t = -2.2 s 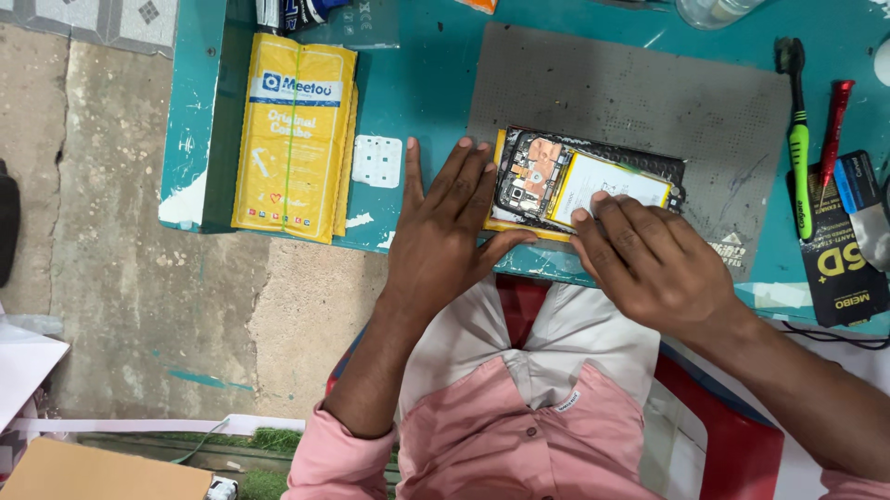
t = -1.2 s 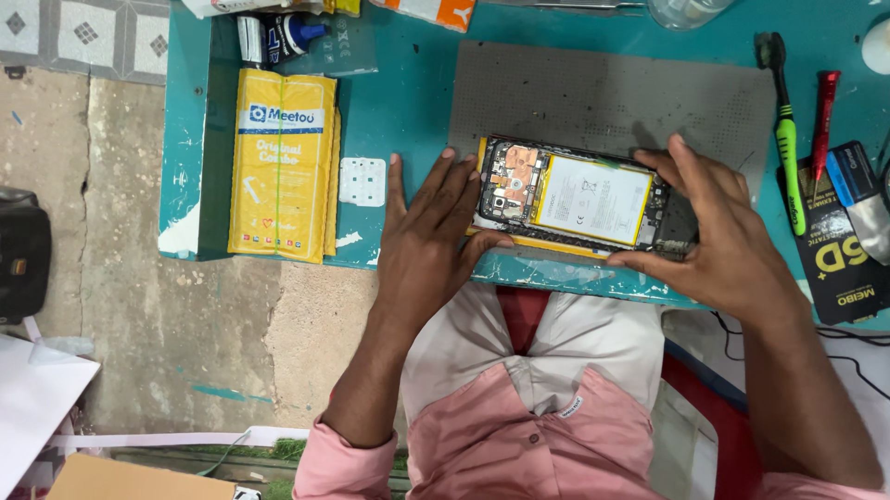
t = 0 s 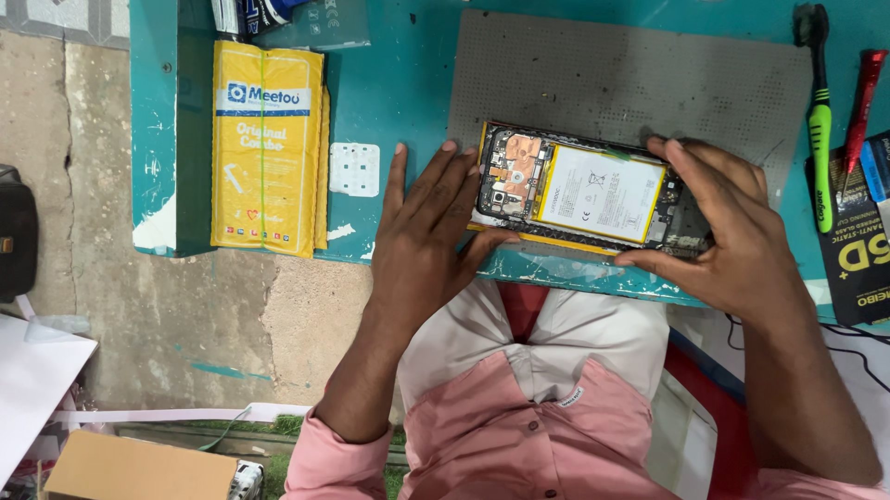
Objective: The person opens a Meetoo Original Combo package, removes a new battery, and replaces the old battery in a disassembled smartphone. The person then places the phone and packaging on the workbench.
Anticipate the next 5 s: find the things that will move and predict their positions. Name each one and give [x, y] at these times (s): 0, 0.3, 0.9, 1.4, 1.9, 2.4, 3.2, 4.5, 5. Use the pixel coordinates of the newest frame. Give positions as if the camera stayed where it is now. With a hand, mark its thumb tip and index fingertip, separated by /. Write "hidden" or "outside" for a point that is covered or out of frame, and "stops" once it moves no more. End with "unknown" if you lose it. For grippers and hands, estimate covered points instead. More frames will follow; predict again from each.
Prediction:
white phone battery with yellow edges: [599, 193] [599, 193] [599, 193] [597, 200] [595, 197] [598, 194] [598, 197] [731, 116] [708, 113]
left hand: [512, 241]/[477, 175] [512, 239]/[477, 165] [512, 241]/[514, 186] stops
right hand: [622, 275]/[669, 150] [619, 272]/[662, 150] [622, 251]/[664, 147] [553, 181]/[537, 145] [545, 165]/[537, 148] [552, 167]/[550, 142] [627, 166]/[635, 145] [738, 100]/[759, 72] [564, 203]/[546, 175]

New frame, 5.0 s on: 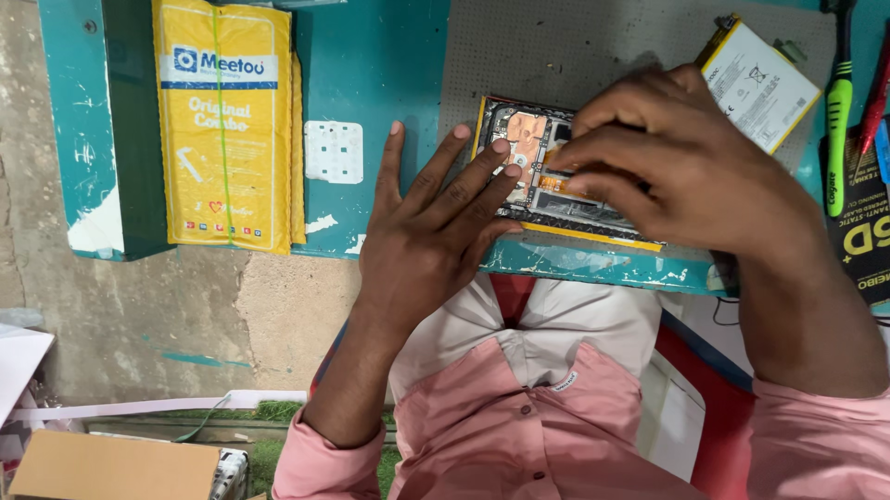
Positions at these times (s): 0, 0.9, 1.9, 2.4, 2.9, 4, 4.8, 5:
white phone battery with yellow edges: [755, 87] [755, 87] [753, 87] [756, 90] [786, 76] [692, 141] [651, 160] [695, 121]
left hand: [519, 231]/[516, 175] [513, 234]/[515, 171] [518, 229]/[515, 172] [520, 228]/[522, 172] [523, 229]/[527, 173] [523, 226]/[528, 172] [523, 230]/[526, 173] [575, 260]/[577, 189]
right hand: [580, 193]/[561, 161] [545, 200]/[543, 168] [727, 128]/[779, 42] [732, 139]/[776, 37] [757, 127]/[817, 22] [660, 210]/[704, 100] [614, 215]/[657, 115] [647, 192]/[730, 85]

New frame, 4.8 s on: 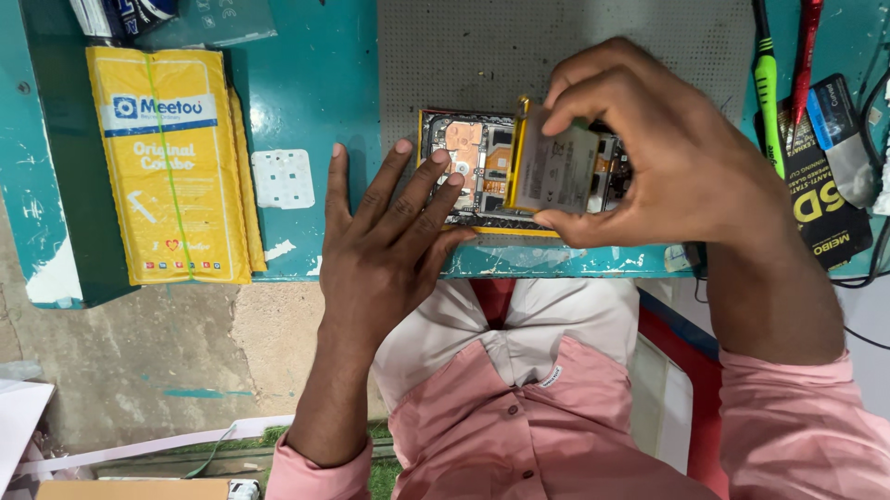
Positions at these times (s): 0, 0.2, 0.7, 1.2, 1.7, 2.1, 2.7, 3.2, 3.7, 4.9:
white phone battery with yellow edges: [555, 160] [584, 120] [685, 86] [676, 107] [618, 140] [582, 184] [569, 189] [558, 192] [532, 193] [511, 183]
left hand: [468, 235]/[460, 181] [519, 259]/[508, 191] [580, 230]/[605, 210] [589, 230]/[594, 233] [577, 250]/[603, 226] [575, 264]/[587, 242] [582, 267]/[588, 236] [541, 263]/[534, 220] [446, 239]/[421, 192] [442, 231]/[400, 185]
right hand: [543, 213]/[558, 116] [567, 188]/[615, 82] [640, 145]/[713, 35] [616, 167]/[699, 59] [576, 191]/[626, 81] [559, 231]/[580, 135] [562, 213]/[561, 139] [564, 231]/[544, 162] [562, 243]/[533, 171] [540, 241]/[514, 163]

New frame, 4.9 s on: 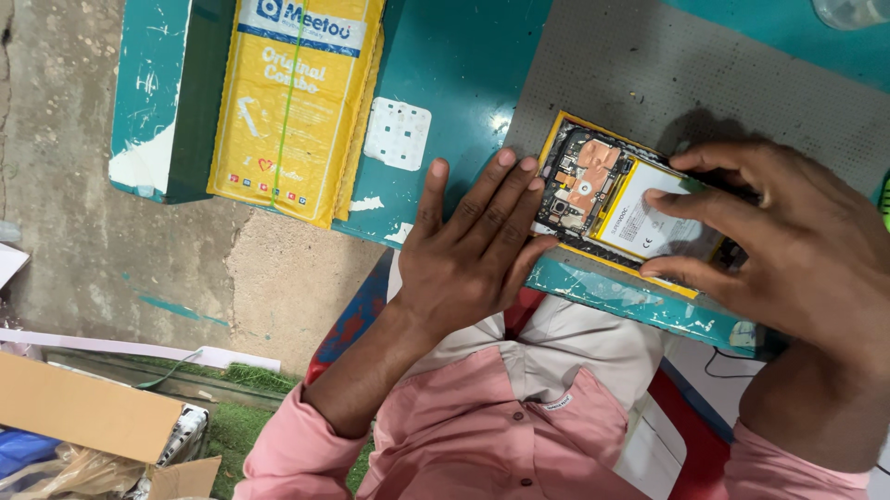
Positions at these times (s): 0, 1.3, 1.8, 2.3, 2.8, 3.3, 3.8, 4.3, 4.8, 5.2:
white phone battery with yellow edges: [659, 218] [661, 216] [645, 224] [666, 229] [703, 213] [790, 99] [778, 98] stops
left hand: [554, 241]/[534, 182] [558, 239]/[554, 186] [556, 243]/[559, 193] [556, 244]/[560, 195] [555, 245]/[559, 198] [551, 247]/[579, 216] stops
right hand: [653, 282]/[660, 198] [641, 271]/[659, 192] [627, 192]/[641, 152] [670, 160]/[694, 157] [737, 197]/[774, 121] [834, 69]/[851, 44] [659, 232]/[647, 200] [603, 224]/[604, 198] [611, 220]/[599, 199] [630, 207]/[600, 189]

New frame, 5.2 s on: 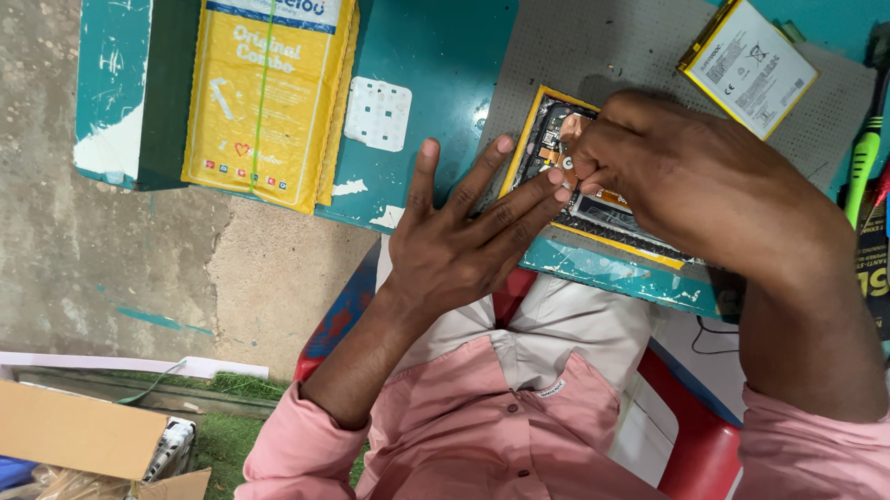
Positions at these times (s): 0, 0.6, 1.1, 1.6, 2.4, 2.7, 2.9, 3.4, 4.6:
black disassembled smartphone frame: [612, 187] [612, 187] [612, 187] [612, 187] [612, 187] [612, 187] [612, 187] [619, 177] [626, 175]
left hand: [530, 225]/[564, 189] [530, 223]/[563, 189] [535, 221]/[563, 191] [534, 220]/[564, 191] [537, 215]/[568, 188] [540, 216]/[571, 187] [541, 217]/[571, 188] [542, 224]/[566, 188] [509, 207]/[506, 155]
right hand: [614, 174]/[584, 157] [624, 176]/[591, 159] [619, 194]/[589, 156] [635, 210]/[610, 184] [731, 210]/[708, 202] [758, 209]/[743, 207] [759, 216]/[743, 206] [646, 284]/[713, 137] [658, 262]/[751, 189]

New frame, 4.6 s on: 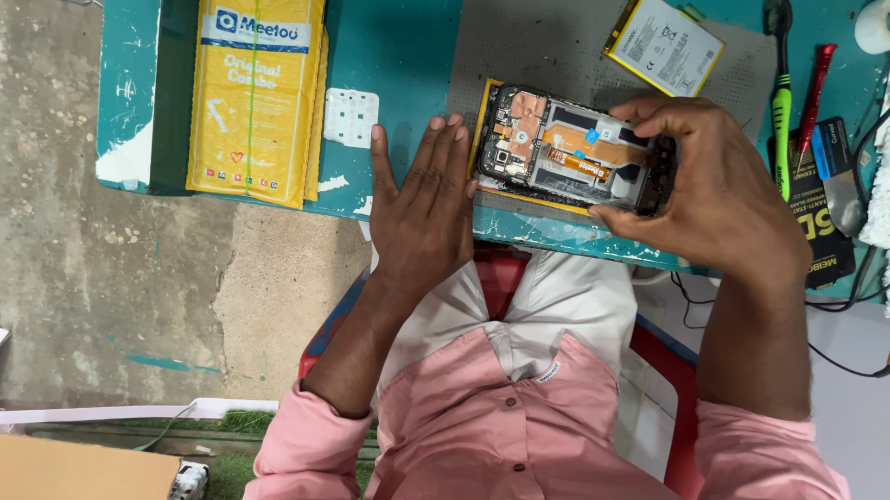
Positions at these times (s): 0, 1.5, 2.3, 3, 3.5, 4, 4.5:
black disassembled smartphone frame: [576, 150] [543, 134] [525, 124] [781, 141] [747, 132] [793, 122] [759, 128]
left hand: [468, 178]/[457, 129] [430, 175]/[421, 123] [423, 174]/[399, 118] [458, 177]/[433, 113] [466, 177]/[448, 117] stops
right hand: [603, 211]/[656, 127] [573, 199]/[618, 110] [567, 191]/[602, 100] [744, 215]/[879, 195] [758, 193]/[817, 177] outside/[785, 114] [801, 150]/[812, 139]

